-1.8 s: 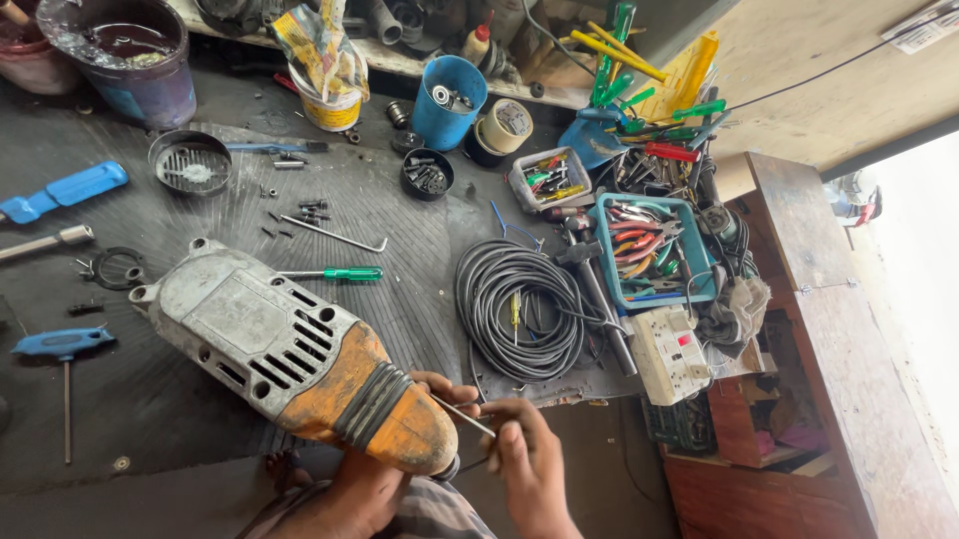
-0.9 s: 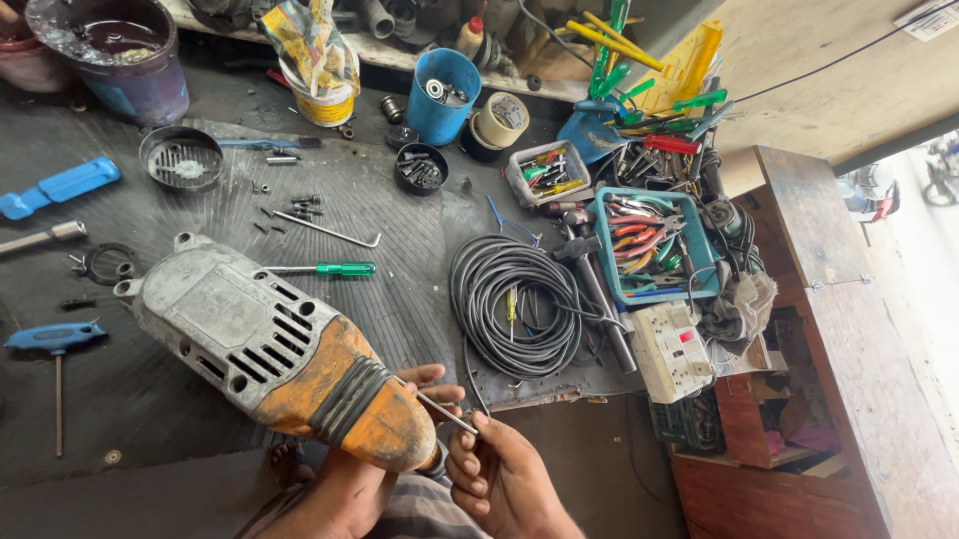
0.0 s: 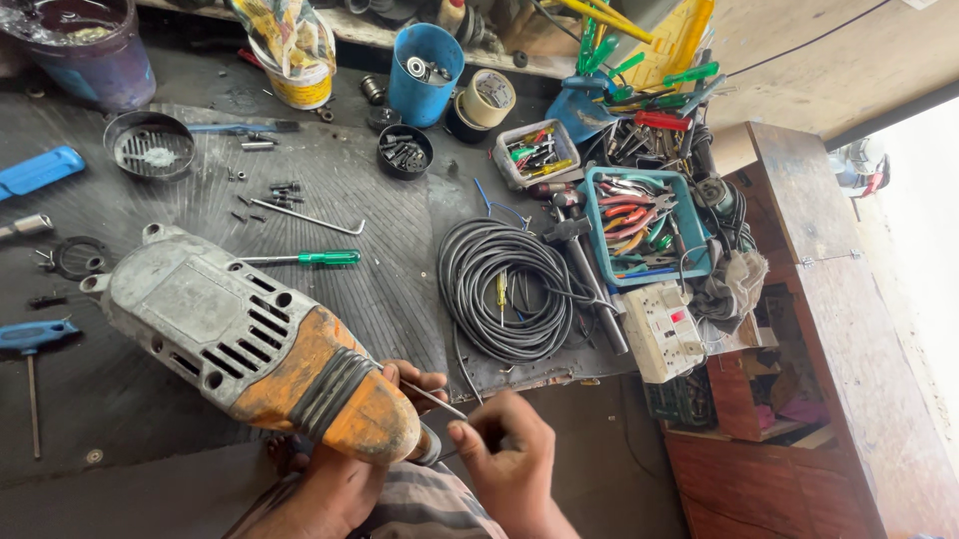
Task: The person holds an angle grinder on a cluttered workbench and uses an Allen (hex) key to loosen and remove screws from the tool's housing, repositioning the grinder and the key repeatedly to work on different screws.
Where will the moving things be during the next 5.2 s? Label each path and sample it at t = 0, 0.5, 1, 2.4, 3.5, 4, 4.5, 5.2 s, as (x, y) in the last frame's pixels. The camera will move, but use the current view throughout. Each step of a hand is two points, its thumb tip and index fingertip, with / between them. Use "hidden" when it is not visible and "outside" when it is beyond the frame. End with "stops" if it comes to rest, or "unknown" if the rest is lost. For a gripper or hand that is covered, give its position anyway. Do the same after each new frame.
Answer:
orange and grey power tool: (261, 343) (271, 350) (272, 349) (274, 350) (289, 360) (283, 344) (282, 349) (275, 335)
silver L-shaped hex key: (439, 403) (440, 434) (432, 418) (418, 419) (434, 377) (431, 397) (431, 379) (421, 409)
left hand: (386, 369)/(413, 384) (393, 386)/(409, 383) (380, 378)/(399, 380) (360, 379)/(386, 372) (394, 438)/(387, 351) (414, 432)/(411, 357) (410, 438)/(397, 349) (409, 431)/(390, 350)
right hand: (454, 423)/(474, 433) (443, 453)/(453, 443) (436, 459)/(453, 433) (431, 414)/(424, 439) (459, 384)/(430, 393) (460, 392)/(443, 396) (448, 404)/(454, 424) (435, 413)/(456, 424)

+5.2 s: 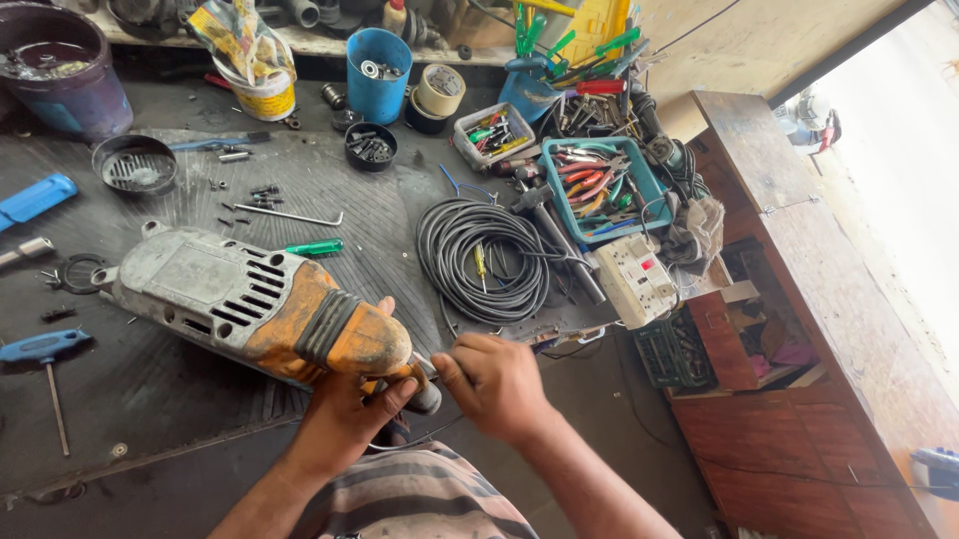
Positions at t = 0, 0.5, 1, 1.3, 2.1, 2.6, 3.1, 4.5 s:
silver L-shaped hex key: (423, 361) (421, 340) (425, 357) (421, 360) (425, 347) (420, 346) (419, 353) (421, 338)
left hand: (413, 382)/(385, 317) (411, 384)/(374, 304) (409, 383)/(373, 308) (407, 383)/(382, 316) (409, 382)/(366, 300) (411, 381)/(368, 300) (410, 378)/(364, 298) (414, 377)/(398, 326)
right hand: (436, 362)/(459, 372) (432, 345)/(451, 369) (415, 390)/(438, 359) (436, 363)/(450, 366) (436, 382)/(446, 355) (438, 361)/(449, 348) (433, 361)/(443, 370) (437, 360)/(438, 346)

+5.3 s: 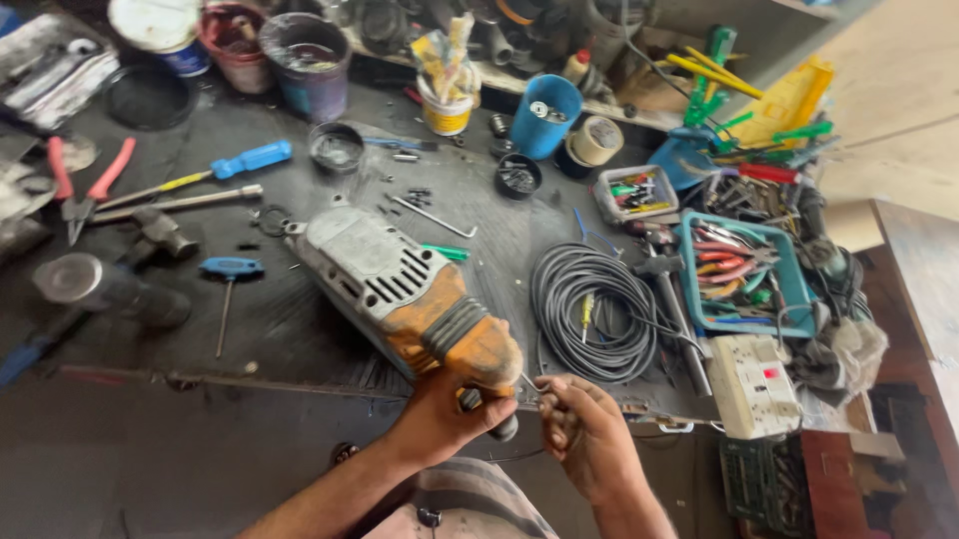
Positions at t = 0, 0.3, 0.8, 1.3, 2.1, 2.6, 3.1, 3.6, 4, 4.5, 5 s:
silver L-shaped hex key: (530, 385) (533, 383) (538, 374) (528, 370) (524, 365) (517, 390) (517, 389) (510, 378) (518, 348) (485, 315) (476, 309)
left hand: (511, 406)/(503, 344) (514, 406)/(505, 344) (510, 407)/(500, 341) (509, 407)/(499, 346) (508, 413)/(494, 333) (502, 417)/(487, 338) (503, 418)/(488, 332) (502, 415)/(486, 334) (500, 412)/(461, 339) (489, 413)/(463, 341) (489, 398)/(470, 334)
right hand: (563, 383)/(541, 380) (550, 390)/(549, 398) (562, 374)/(556, 407) (541, 379)/(534, 399) (531, 390)/(543, 375) (544, 380)/(520, 406) (543, 382)/(528, 407) (510, 404)/(515, 376) (561, 354)/(547, 356) (514, 315)/(497, 307) (498, 309)/(494, 298)

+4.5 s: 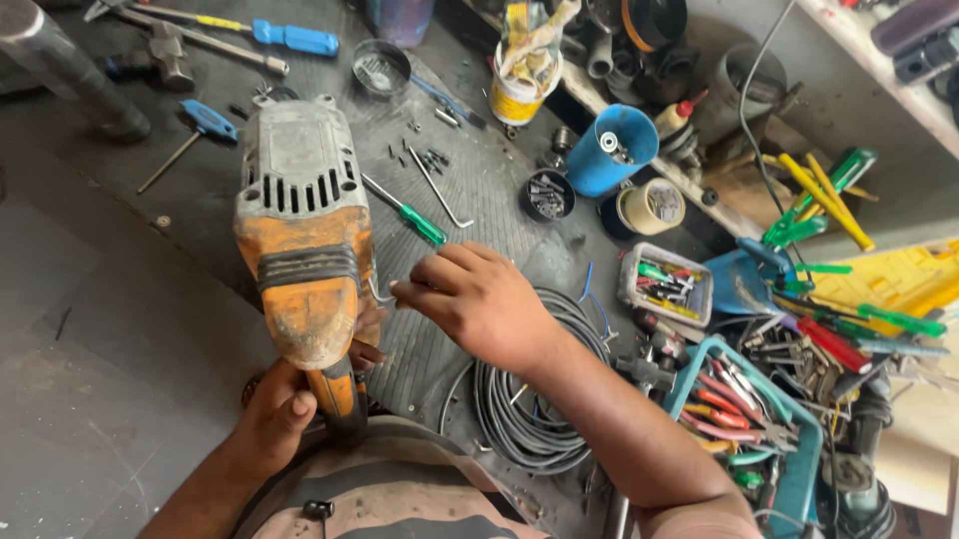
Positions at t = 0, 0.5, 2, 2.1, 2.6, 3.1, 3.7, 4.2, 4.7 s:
silver L-shaped hex key: (381, 295) (378, 284) (372, 288) (372, 287) (370, 284) (371, 285) (368, 297) (371, 315) (360, 316)
left hand: (303, 402)/(360, 317) (308, 384)/(368, 311) (298, 393)/(365, 371) (298, 393)/(365, 371) (297, 393)/(367, 369) (337, 401)/(364, 378) (339, 406)/(358, 369) (333, 414)/(325, 353) (324, 417)/(314, 366)
right hand: (415, 316)/(399, 294) (403, 298)/(406, 285) (392, 305)/(388, 284) (393, 304)/(389, 286) (389, 304)/(392, 290) (385, 301)/(389, 286) (368, 303)/(397, 313) (383, 338)/(391, 329) (359, 343)/(367, 333)

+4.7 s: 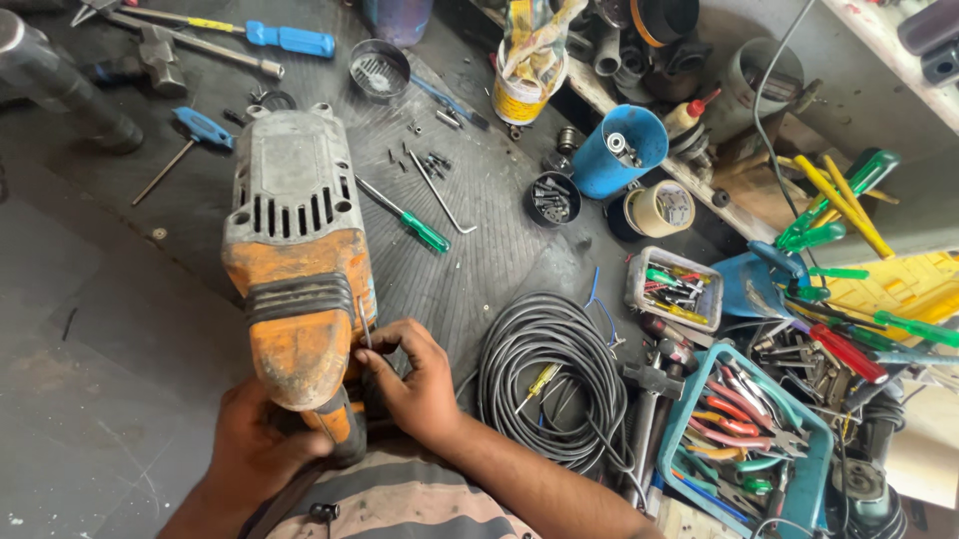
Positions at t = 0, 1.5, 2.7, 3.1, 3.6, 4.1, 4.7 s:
silver L-shaped hex key: (366, 329) (390, 329) hidden (373, 300) (374, 293) (401, 294) (399, 287)
left hand: (331, 436)/(320, 381) (276, 369)/(347, 333) (275, 359)/(354, 301) (278, 358)/(353, 337) (290, 367)/(349, 321) (271, 372)/(348, 368) (278, 368)/(349, 349)
right hand: (365, 357)/(373, 348) (412, 336)/(408, 318) (447, 296)/(412, 274) (403, 292)/(395, 277) (411, 279)/(401, 265) (441, 288)/(418, 268) (398, 307)/(421, 275)

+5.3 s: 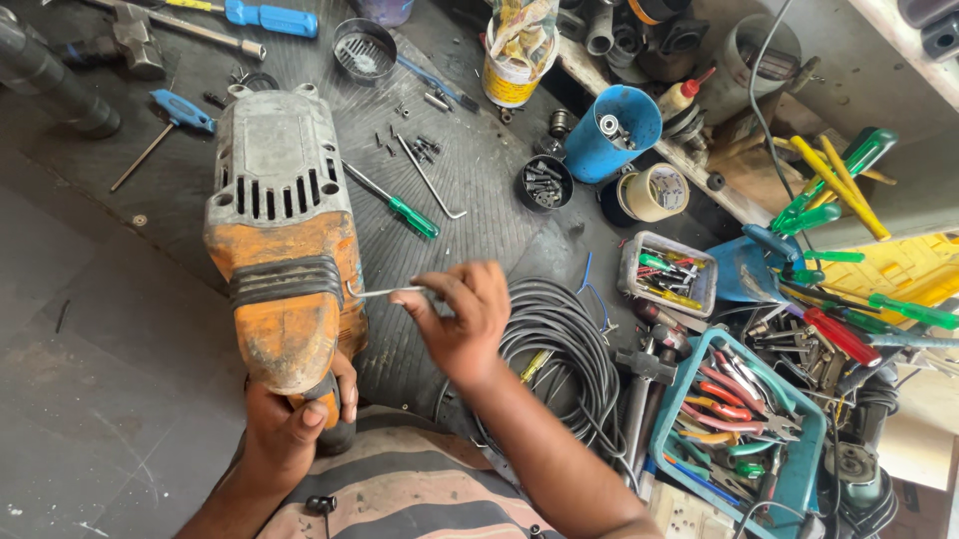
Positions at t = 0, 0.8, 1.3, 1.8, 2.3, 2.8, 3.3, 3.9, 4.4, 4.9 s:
silver L-shaped hex key: (393, 292) (357, 321) (360, 300) (389, 261) (416, 226) (440, 193) (378, 369) (403, 334) (406, 321) (425, 310)
left hand: (312, 412)/(339, 390) (304, 415)/(337, 361) (323, 409)/(330, 363) (328, 422)/(327, 374) (330, 422)/(329, 373) (314, 423)/(313, 390) (322, 372)/(332, 359) (259, 313)/(247, 297) (255, 309)/(244, 291) (256, 300)/(236, 293)
right hand: (390, 292)/(419, 277) (356, 345)/(361, 318) (363, 316)/(365, 299) (420, 230)/(437, 236) (383, 140)/(383, 133) (405, 181)/(411, 177) (349, 376)/(347, 362) (380, 344)/(373, 317) (394, 332)/(385, 327) (435, 316)/(411, 314)

